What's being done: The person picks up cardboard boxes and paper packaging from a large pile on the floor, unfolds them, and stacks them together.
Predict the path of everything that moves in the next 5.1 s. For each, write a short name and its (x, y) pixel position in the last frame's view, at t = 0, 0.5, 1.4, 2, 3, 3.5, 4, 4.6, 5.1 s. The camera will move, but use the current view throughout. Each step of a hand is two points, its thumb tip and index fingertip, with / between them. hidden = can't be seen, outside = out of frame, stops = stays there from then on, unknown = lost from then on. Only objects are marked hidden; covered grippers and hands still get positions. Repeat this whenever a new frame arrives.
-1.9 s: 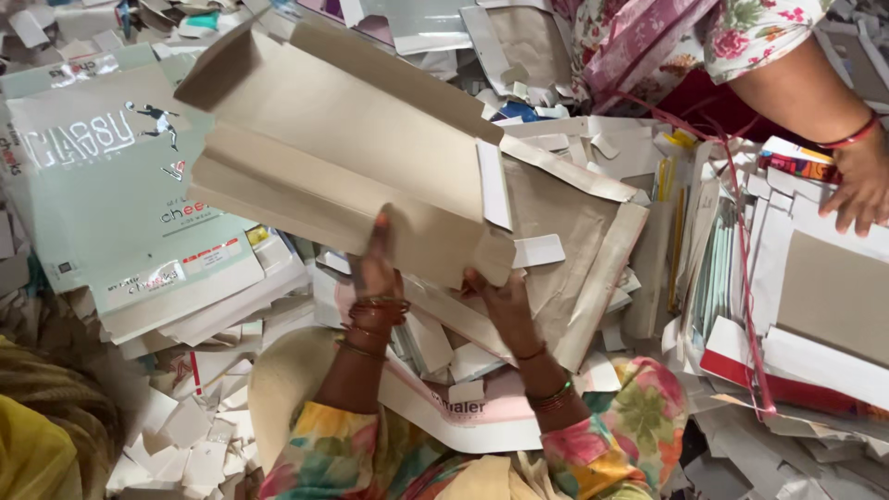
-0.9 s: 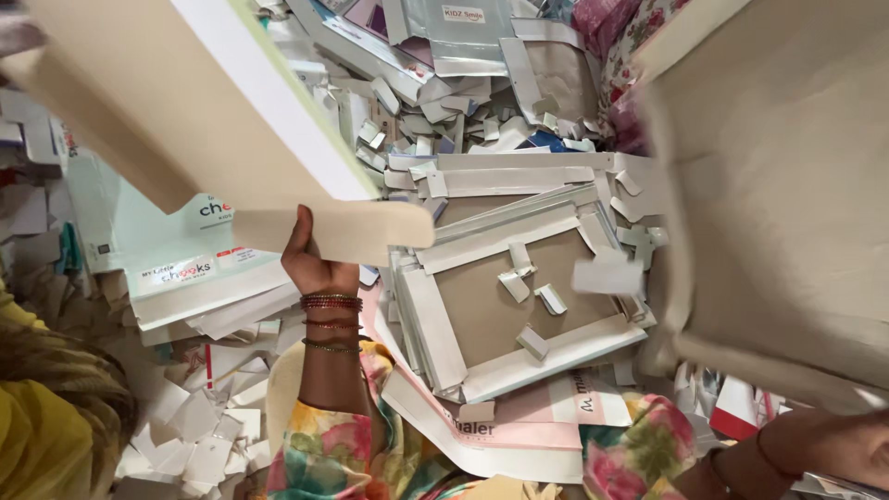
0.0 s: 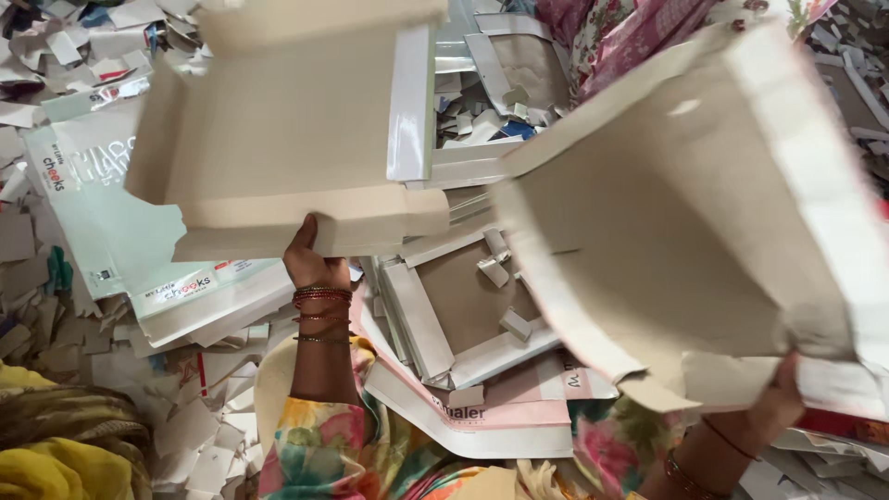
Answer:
olive green My Little Cheeks box: (289, 132) (338, 141) (394, 174) (452, 193) (435, 186) (479, 219) (394, 197) (402, 140) (451, 153)
worn pink box with brown inside: (694, 236) outside (744, 426) stops
left hand: (306, 219)/(307, 208) (327, 218)/(322, 204) (367, 234)/(369, 224) (469, 293)/(488, 287) (468, 287)/(451, 312) (472, 295)/(468, 308) (452, 273)/(446, 286) (435, 274)/(437, 277) (395, 290)/(419, 294)
right hand: (786, 359)/(768, 341) (813, 454)/(828, 441) (656, 392)/(660, 375) (500, 298)/(489, 302) (460, 327)/(463, 323) (460, 341)/(462, 335) (440, 369)/(443, 369) (553, 284)/(566, 267) (630, 280)/(594, 259)

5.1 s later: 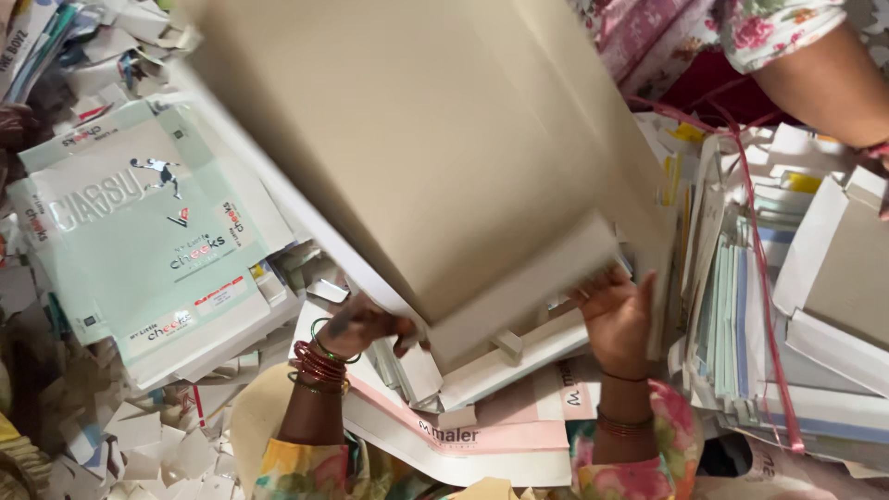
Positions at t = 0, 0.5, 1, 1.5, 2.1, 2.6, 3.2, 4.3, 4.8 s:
olive green My Little Cheeks box: (424, 160) (410, 210) (328, 306) (493, 212) (435, 191) (414, 204) (453, 238) (557, 248) (542, 279)
left hand: (381, 316)/(407, 316) (375, 298)/(422, 282) (446, 285)/(437, 249) (467, 309)/(459, 302) (474, 304)/(471, 330) (440, 279)/(455, 290) (390, 282)/(397, 248) (290, 240)/(356, 224) (377, 264)/(361, 240)
right hand: (642, 272)/(601, 250) (516, 310)/(506, 320) (493, 329)/(477, 335) (469, 329)/(462, 337) (467, 337)/(471, 340) (486, 332)/(491, 302) (594, 287)/(561, 266) (701, 321)/(706, 299) (686, 318)/(685, 305)

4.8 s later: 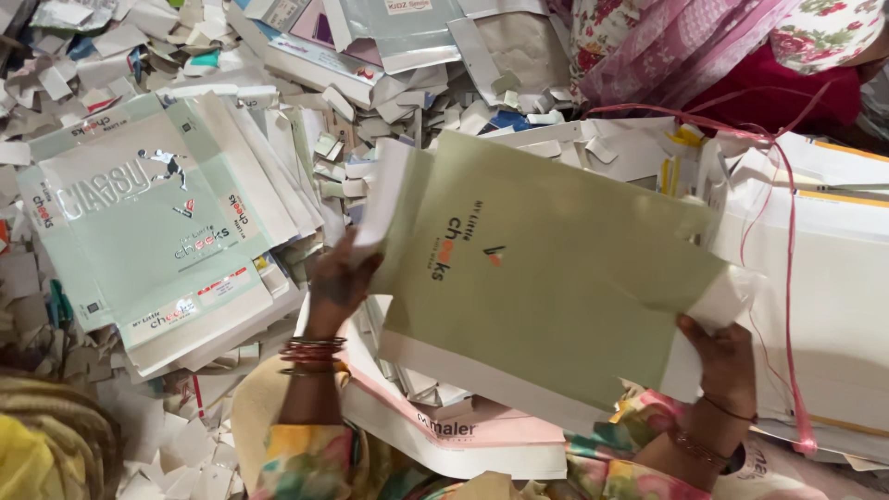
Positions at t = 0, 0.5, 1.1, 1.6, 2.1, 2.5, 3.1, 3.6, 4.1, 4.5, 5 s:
olive green My Little Cheeks box: (542, 278) (484, 352) (468, 348) (504, 340) (492, 252) (300, 143) (160, 218) stops
glossy grey KIDZ Smile box: (495, 304) (495, 304) (495, 304) (495, 304) (495, 304) (495, 304) (495, 304) (505, 273) (537, 232) (527, 207) (522, 221)
left hand: (381, 258)/(365, 234) (313, 241)/(365, 251) (343, 234)/(370, 224) (358, 239)/(362, 217) (365, 245)/(351, 216) (215, 253)/(170, 228) (136, 301)/(83, 317) (460, 330)/(465, 284) (449, 269)/(433, 263) (439, 265)/(453, 265) (431, 284)/(431, 277)
right hand: (681, 319)/(681, 306) (656, 341)/(647, 324) (670, 295)/(670, 276) (740, 304)/(692, 260) (625, 297)/(605, 268) (555, 290)/(549, 259) (495, 331)/(490, 307) (497, 341)/(491, 335) (508, 346)/(504, 335) (487, 326)/(497, 299) (468, 340)/(473, 314)

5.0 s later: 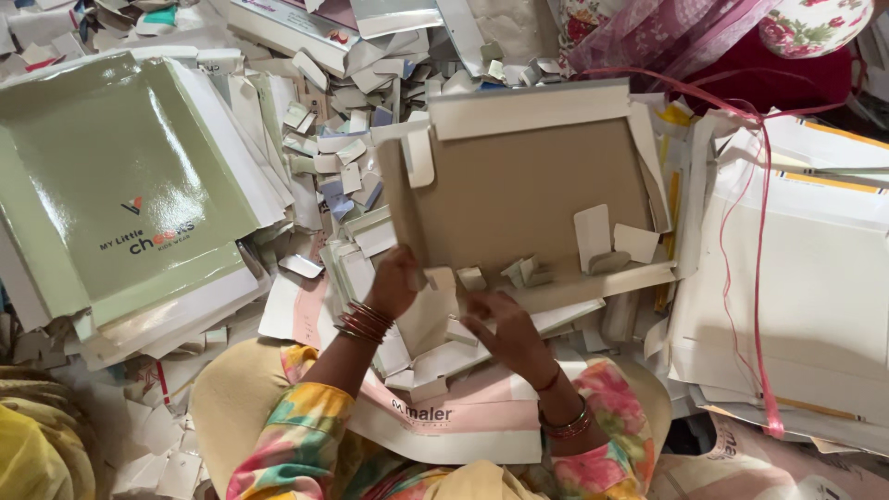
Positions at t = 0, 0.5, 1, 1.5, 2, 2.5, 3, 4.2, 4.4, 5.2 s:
glossy grey KIDZ Smile box: (528, 208) (552, 199) (557, 213) (564, 219) (588, 265) (573, 213) (565, 249) (540, 165) (517, 188) (514, 149)
left hand: (421, 266)/(421, 258) (418, 277)/(433, 271) (461, 276)/(458, 275) (436, 256)/(418, 224) (441, 293)/(439, 248) (467, 268)/(453, 238) (460, 268)/(452, 266) (403, 222)/(409, 193) (490, 281)/(442, 235) (434, 244)/(432, 225)
right hand: (459, 326)/(465, 299) (460, 317)/(460, 305) (449, 347)/(441, 337) (601, 288)/(611, 262) (591, 262)/(603, 246) (424, 369)/(420, 335) (499, 337)/(500, 328) (603, 270)/(601, 260) (545, 288)/(558, 271) (576, 258)/(650, 237)

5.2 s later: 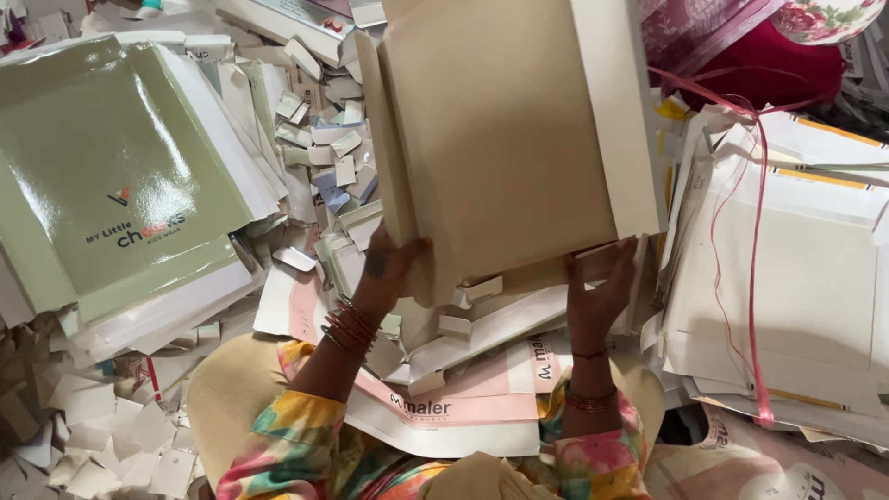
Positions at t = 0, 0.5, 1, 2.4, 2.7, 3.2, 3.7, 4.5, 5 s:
glossy grey KIDZ Smile box: (507, 146) (447, 165) (399, 129) (483, 174) (517, 185) (513, 199) (516, 243) (621, 236) (603, 234)
left hand: (424, 240)/(422, 222) (385, 227)/(382, 218) (417, 231)/(403, 227) (362, 208)/(400, 212) (383, 212)/(386, 233) (402, 225)/(419, 232) (356, 202)/(375, 204) (501, 312)/(499, 285) (484, 314)/(487, 278)
right hand: (566, 257)/(639, 238) (648, 273)/(630, 264) (486, 297)/(505, 273) (574, 275)/(573, 256) (622, 269)/(611, 258) (571, 262)/(582, 256) (631, 288)/(618, 279) (682, 318)/(662, 285) (680, 313)/(664, 284)

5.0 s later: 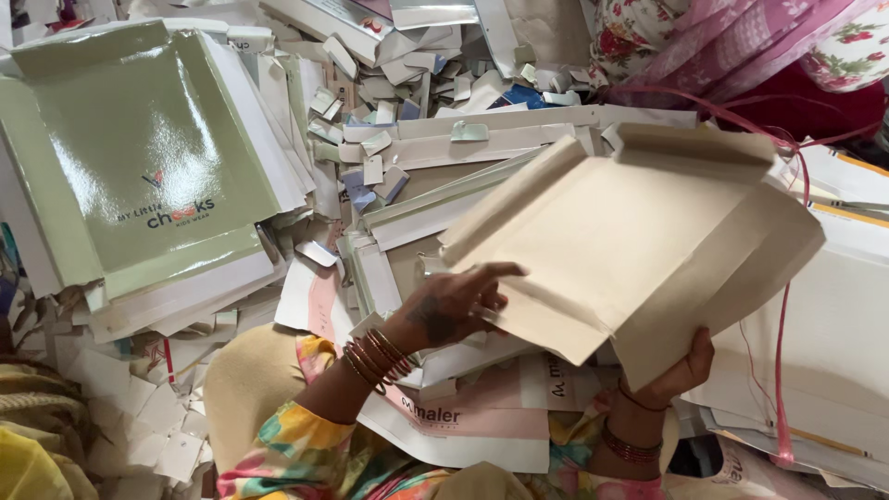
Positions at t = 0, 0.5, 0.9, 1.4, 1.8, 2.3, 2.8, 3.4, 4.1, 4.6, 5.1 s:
glossy grey KIDZ Smile box: (632, 250) hidden (90, 119) (104, 159) (102, 151) stops
light green Classy box: (417, 257) (417, 257) (417, 257) (417, 257) (417, 257) (492, 270) (564, 162) (283, 204) (480, 124) (499, 135) (495, 132)
left hand: (504, 323)/(509, 287) (352, 213)/(353, 210) (148, 234)/(156, 227) (147, 219)/(102, 238) (406, 255)/(402, 214) (399, 221)/(407, 209) (368, 197)/(367, 202) (394, 240)/(376, 236) (393, 207)/(395, 202) (409, 220)/(415, 209) (440, 243)/(446, 235)
right hand: (706, 334)/(690, 302) (648, 319)/(653, 269) (537, 297)/(539, 268) (497, 303)/(503, 269) (527, 287)/(534, 264) (516, 294)/(523, 269) (511, 291)/(530, 254) (511, 289)/(530, 254) (591, 277)/(616, 251) (498, 303)/(487, 282) (470, 315)/(489, 282)

